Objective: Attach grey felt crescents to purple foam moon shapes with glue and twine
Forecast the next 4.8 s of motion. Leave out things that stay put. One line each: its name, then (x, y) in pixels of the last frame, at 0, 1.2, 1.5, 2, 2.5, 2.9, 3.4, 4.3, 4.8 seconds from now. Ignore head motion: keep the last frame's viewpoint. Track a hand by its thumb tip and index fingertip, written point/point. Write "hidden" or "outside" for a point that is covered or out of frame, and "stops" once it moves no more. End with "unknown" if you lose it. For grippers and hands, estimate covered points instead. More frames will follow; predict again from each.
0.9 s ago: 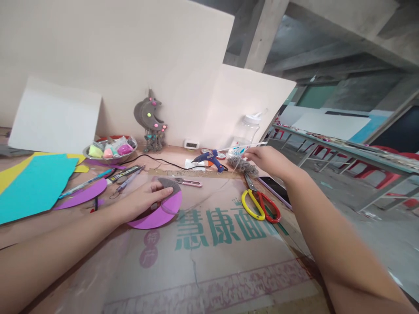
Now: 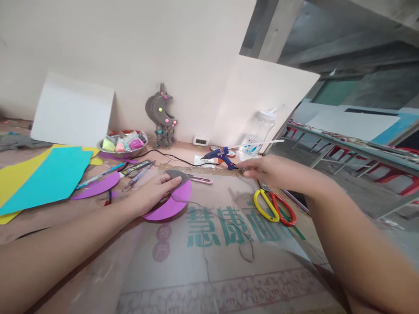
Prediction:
blue hot glue gun: (220, 155) (228, 139) (232, 167) (219, 192) (215, 194) stops

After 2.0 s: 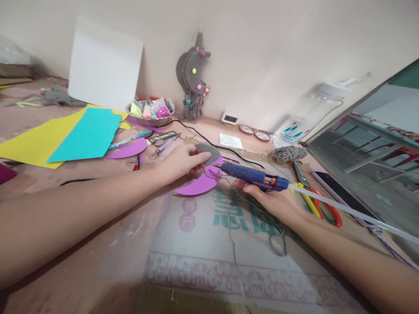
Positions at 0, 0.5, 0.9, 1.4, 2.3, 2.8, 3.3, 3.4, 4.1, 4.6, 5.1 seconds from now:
right hand: (242, 184)/(239, 184) (237, 186)/(244, 191) (236, 188)/(244, 191) (236, 190)/(245, 193) (236, 189)/(242, 190) (238, 186)/(246, 189) (239, 186)/(245, 188) (239, 185)/(245, 187) (240, 183)/(242, 181) (242, 179)/(244, 181) (243, 179)/(244, 178)

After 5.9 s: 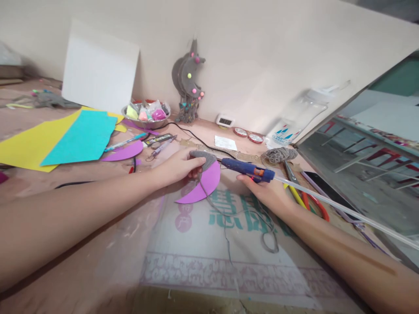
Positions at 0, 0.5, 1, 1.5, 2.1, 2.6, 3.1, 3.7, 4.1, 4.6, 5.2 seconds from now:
purple foam crescent partly covered in grey: (208, 180) (210, 179) (210, 179) (210, 172) (209, 183) (209, 186) (210, 190) stops
blue hot glue gun: (247, 170) (261, 137) (242, 138) stops
left hand: (208, 161)/(201, 168) (208, 161)/(202, 169) (208, 161)/(202, 168) (206, 154)/(199, 162) (209, 163)/(201, 169) (210, 168)/(202, 174) (210, 174)/(202, 183) (211, 177)/(203, 185) (211, 172)/(202, 177) (213, 173)/(208, 178) (212, 175)/(204, 179)
right hand: (238, 175)/(238, 174) (251, 143)/(249, 148) (240, 142)/(241, 143) (236, 163)/(234, 171) (231, 170)/(231, 174) (228, 170)/(228, 173) (227, 170)/(226, 173) (228, 169)/(226, 171) (227, 172)/(223, 173) (223, 176)/(218, 163) (221, 175)/(222, 182)

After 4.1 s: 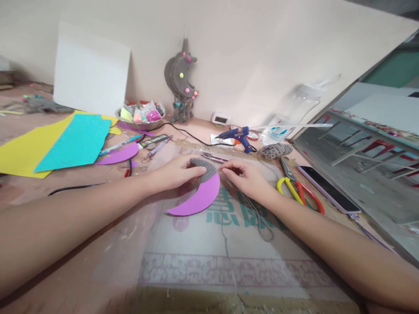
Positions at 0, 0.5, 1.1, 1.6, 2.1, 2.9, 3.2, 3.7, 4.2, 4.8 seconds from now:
purple foam crescent partly covered in grey: (208, 188) (208, 188) (207, 190) (219, 196) (213, 195) (209, 194) (207, 189) (207, 185) (207, 187) (205, 191)
left hand: (207, 171)/(198, 176) (208, 172)/(204, 177) (208, 174)/(200, 178) (209, 180)/(205, 184) (212, 173)/(206, 181) (212, 173)/(212, 169) (214, 180)/(199, 186) (213, 174)/(198, 180) (213, 177)/(196, 183) (215, 176)/(200, 183)
right hand: (223, 170)/(220, 171) (219, 174)/(213, 162) (217, 173)/(218, 180) (218, 172)/(221, 178) (219, 172)/(220, 181) (214, 178)/(219, 184) (217, 173)/(221, 182) (222, 173)/(219, 175) (220, 174)/(224, 181) (213, 179)/(218, 182)

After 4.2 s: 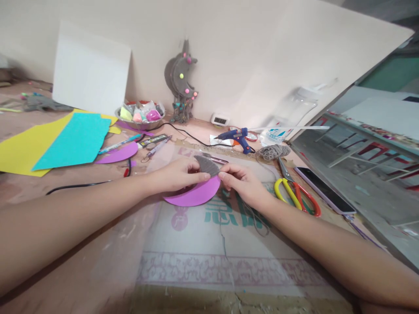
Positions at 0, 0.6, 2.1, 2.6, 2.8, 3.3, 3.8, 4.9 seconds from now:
pink utility knife: (216, 159) (216, 159) (216, 159) (216, 159) (214, 158) (234, 152) (224, 171) (224, 173)
left hand: (212, 177)/(195, 183) (214, 176)/(198, 183) (212, 171)/(197, 177) (213, 172)/(196, 181) (213, 172)/(196, 181) (211, 172)/(196, 179) (211, 166)/(194, 177) (210, 167)/(195, 175)
right hand: (218, 174)/(222, 181) (211, 179)/(217, 182) (213, 180)/(211, 175) (235, 157)/(227, 155) (223, 167)/(216, 164) (238, 157)/(231, 150) (229, 173)/(222, 164) (227, 174)/(219, 167)

